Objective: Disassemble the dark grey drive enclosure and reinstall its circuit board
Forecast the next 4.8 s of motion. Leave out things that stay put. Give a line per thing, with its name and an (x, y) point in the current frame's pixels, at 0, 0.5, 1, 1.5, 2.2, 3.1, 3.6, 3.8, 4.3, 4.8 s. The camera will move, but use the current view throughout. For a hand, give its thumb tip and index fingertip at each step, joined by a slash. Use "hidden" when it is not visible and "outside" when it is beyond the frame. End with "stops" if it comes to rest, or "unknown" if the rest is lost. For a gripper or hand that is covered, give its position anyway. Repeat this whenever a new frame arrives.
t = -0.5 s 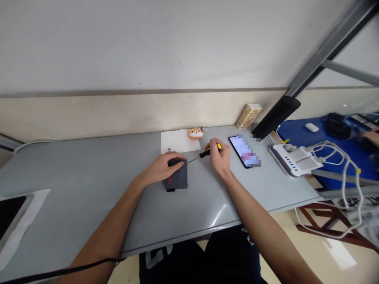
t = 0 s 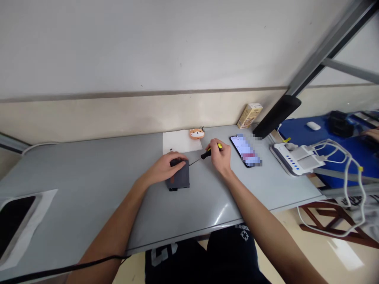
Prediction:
black and yellow screwdriver: (207, 154) (207, 154) (208, 159) (205, 163) (213, 152) (213, 150) (215, 149) (215, 149) (218, 147) (213, 157)
tiny black screw: hidden hidden (192, 175) (190, 184) hidden hidden (166, 148) stops
left hand: (184, 163)/(188, 162) (186, 162)/(189, 162) (186, 162)/(189, 163) (186, 162)/(189, 163) (191, 167)/(192, 168) (168, 145)/(168, 146) (162, 148)/(164, 146) (172, 165)/(175, 156) (181, 174)/(179, 162) (173, 180)/(174, 164)
right hand: (212, 141)/(207, 152) (213, 140)/(208, 152) (211, 145)/(208, 155) (206, 148)/(204, 160) (221, 137)/(214, 148) (222, 136)/(214, 146) (223, 136)/(216, 145) (225, 135)/(217, 145) (228, 135)/(220, 143) (218, 142)/(214, 154)

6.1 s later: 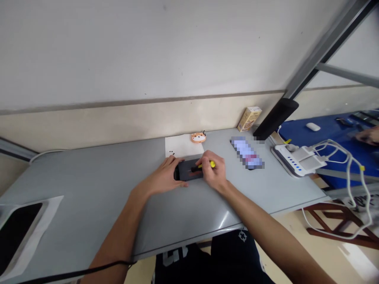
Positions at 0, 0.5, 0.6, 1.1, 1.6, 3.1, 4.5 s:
black and yellow screwdriver: (198, 167) (211, 163) (215, 160) (213, 166) (214, 161) (186, 154) (186, 155)
dark grey enclosure cover with red lettering: (192, 170) (205, 167) (208, 166) (208, 165) (211, 163) stops
dark enclosure tray: (177, 173) (183, 172) stops
left hand: (188, 185)/(186, 162) (182, 184)/(184, 159) (181, 184)/(184, 160) (190, 182)/(193, 164) (195, 179)/(195, 175) (175, 165)/(177, 169) (175, 165)/(177, 169)
right hand: (204, 157)/(199, 168) (217, 147)/(212, 161) (221, 145)/(216, 159) (216, 149)/(213, 163) (219, 146)/(213, 157) (188, 138)/(187, 151) (188, 141)/(188, 153)

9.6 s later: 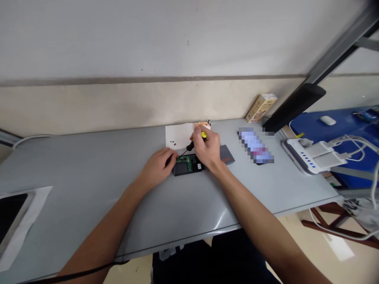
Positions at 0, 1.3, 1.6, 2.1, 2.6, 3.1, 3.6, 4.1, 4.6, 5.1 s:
black and yellow screwdriver: (191, 146) (206, 136) (212, 136) (223, 130) (245, 126) (236, 122) (223, 139) (218, 140) (216, 140) (214, 140)
dark grey enclosure cover with red lettering: (223, 157) (223, 157) (223, 157) (223, 157) (223, 157) (223, 157) (218, 156) (213, 154) (211, 154) (209, 154)
dark enclosure tray: (188, 165) (185, 163) (185, 162) (185, 162) (185, 162) (185, 162) (185, 162) (185, 161) (180, 160) (180, 160)
green circuit board: (190, 163) (190, 162) (191, 163) (191, 163) (192, 163) (190, 156) (205, 184) stops
left hand: (177, 156)/(177, 160) (179, 156)/(180, 156) (189, 153)/(188, 150) (191, 134)/(191, 137) (194, 169)/(196, 151) (193, 164)/(192, 144) (208, 190)/(213, 173) (183, 157)/(184, 157) (169, 155)/(170, 158) (211, 189)/(213, 178)
right hand: (196, 127)/(194, 142) (218, 120)/(209, 131) (223, 120)/(214, 130) (236, 121)/(227, 125) (262, 108)/(251, 120) (225, 117)/(227, 127) (215, 150)/(216, 145) (208, 148)/(211, 146) (207, 146)/(209, 147) (205, 146)/(208, 146)

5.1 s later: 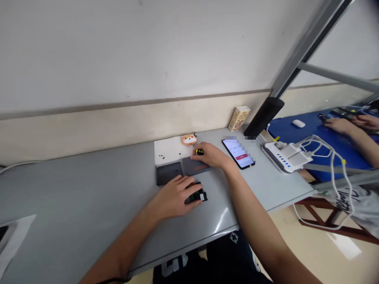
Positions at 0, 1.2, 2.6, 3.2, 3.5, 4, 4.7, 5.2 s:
green circuit board: (194, 194) (189, 189) stops
left hand: (199, 198)/(201, 187) (158, 164)/(155, 170) (146, 161)/(146, 166) (147, 162)/(146, 165) (147, 163)/(147, 166) (151, 165)/(151, 168) (161, 173)/(164, 174) (160, 173)/(162, 177)
right hand: (192, 157)/(195, 157) (195, 150)/(196, 152) (194, 149)/(192, 149) (196, 149)/(195, 150) (196, 152)/(196, 154) stops

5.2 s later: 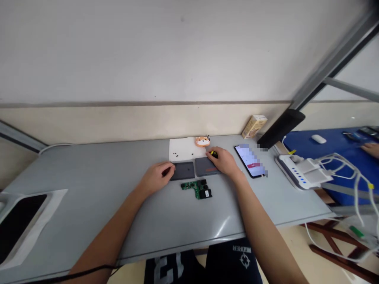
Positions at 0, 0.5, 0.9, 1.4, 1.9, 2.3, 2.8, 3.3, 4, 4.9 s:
black and yellow screwdriver: (214, 154) (214, 153) (213, 153) (213, 155) (214, 154) (214, 154) (214, 159) (216, 166) (215, 198) (200, 173)
green circuit board: (198, 188) (198, 188) (198, 188) (198, 188) (198, 188) (198, 188) (198, 188) (198, 188) (198, 192) (185, 170)
left hand: (173, 169)/(174, 173) (173, 169)/(174, 172) (171, 165)/(173, 165) (170, 164)/(172, 164) (173, 168)/(176, 169) (172, 168)/(175, 170) (174, 169)/(175, 172) (172, 169)/(175, 171) (166, 169)/(169, 168) (167, 169)/(171, 168)
right hand: (208, 153)/(207, 155) (208, 153)/(207, 154) (207, 152)/(208, 155) (205, 153)/(207, 156) (206, 153)/(207, 155) (206, 154)/(207, 156) (207, 155)/(206, 157) (207, 168)/(206, 164) (206, 202)/(205, 194) (190, 177)/(187, 167)

